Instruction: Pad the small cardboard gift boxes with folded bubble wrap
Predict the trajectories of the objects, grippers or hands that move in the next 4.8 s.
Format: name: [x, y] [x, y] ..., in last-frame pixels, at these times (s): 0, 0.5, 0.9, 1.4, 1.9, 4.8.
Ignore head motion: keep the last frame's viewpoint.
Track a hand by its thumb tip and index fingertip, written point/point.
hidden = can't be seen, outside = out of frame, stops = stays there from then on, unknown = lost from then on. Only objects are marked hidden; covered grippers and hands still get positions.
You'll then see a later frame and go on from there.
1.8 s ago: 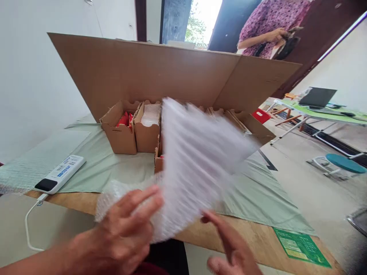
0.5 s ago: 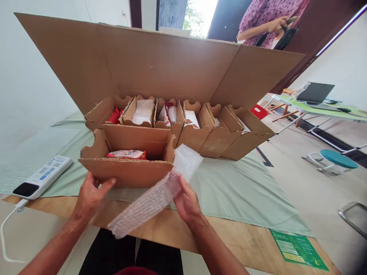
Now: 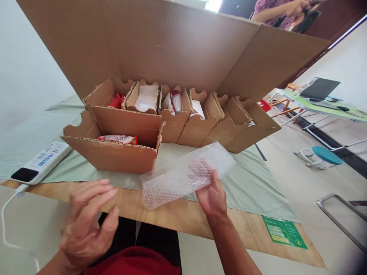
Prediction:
clear bubble wrap sheet: [186, 176] [200, 186] [194, 188] [203, 189] [219, 188] [207, 194]
left hand: [116, 203]/[121, 189] [168, 195]/[172, 187] [165, 191]/[168, 180] [169, 188]/[176, 190] [177, 185]/[185, 193] [194, 200]/[192, 180]
right hand: [213, 166]/[201, 162] [246, 215]/[235, 210] [223, 180]/[216, 178] [241, 191]/[237, 191] [275, 211]/[268, 211] outside

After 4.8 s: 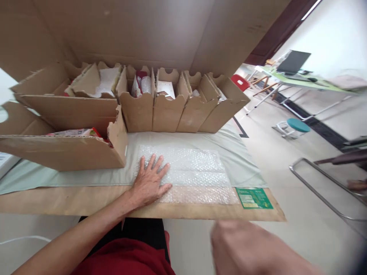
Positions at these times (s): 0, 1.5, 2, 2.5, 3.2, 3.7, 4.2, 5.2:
clear bubble wrap sheet: [183, 176] [185, 172] [182, 174] [197, 185] [179, 204] [176, 173] stops
left hand: [170, 183]/[169, 165] [143, 171]/[144, 163] [142, 174]/[140, 162] [151, 157]/[155, 146] [168, 204]/[177, 188] [163, 193]/[172, 184] [161, 192]/[172, 183] [167, 179]/[169, 171]
right hand: outside/[191, 263] [223, 167]/[227, 160] [216, 170]/[218, 170] [232, 193]/[232, 177] [208, 242]/[191, 227] [191, 186]/[191, 170] [184, 206]/[177, 188] [181, 193]/[174, 184]

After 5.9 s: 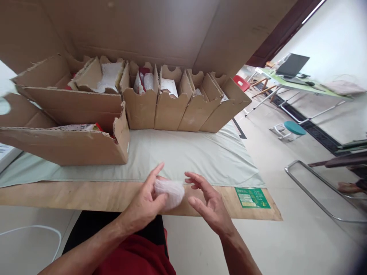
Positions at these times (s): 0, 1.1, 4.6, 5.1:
clear bubble wrap sheet: [170, 192] [114, 115] [108, 161] [39, 129]
small cardboard box with red snack packets: [68, 134] [100, 143] [113, 170] [44, 125]
left hand: [168, 194]/[163, 164] [59, 150]/[67, 145] [26, 181]/[28, 170] unknown
right hand: [188, 197]/[187, 174] [111, 107]/[111, 104] [103, 182]/[108, 160] [39, 154]/[46, 123]

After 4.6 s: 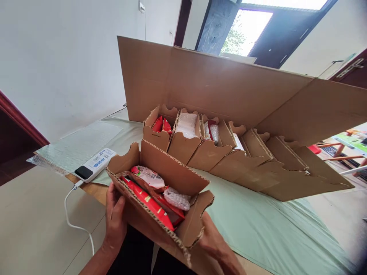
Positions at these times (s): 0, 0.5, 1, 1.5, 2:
clear bubble wrap sheet: [177, 199] [140, 155] [136, 121] [141, 119] [142, 119]
small cardboard box with red snack packets: [158, 200] [124, 142] [129, 126] [133, 124] [134, 124]
right hand: [179, 225]/[178, 198] [137, 176]/[149, 154] [128, 158]/[140, 140] [132, 167]/[136, 148] [138, 164]/[134, 159]

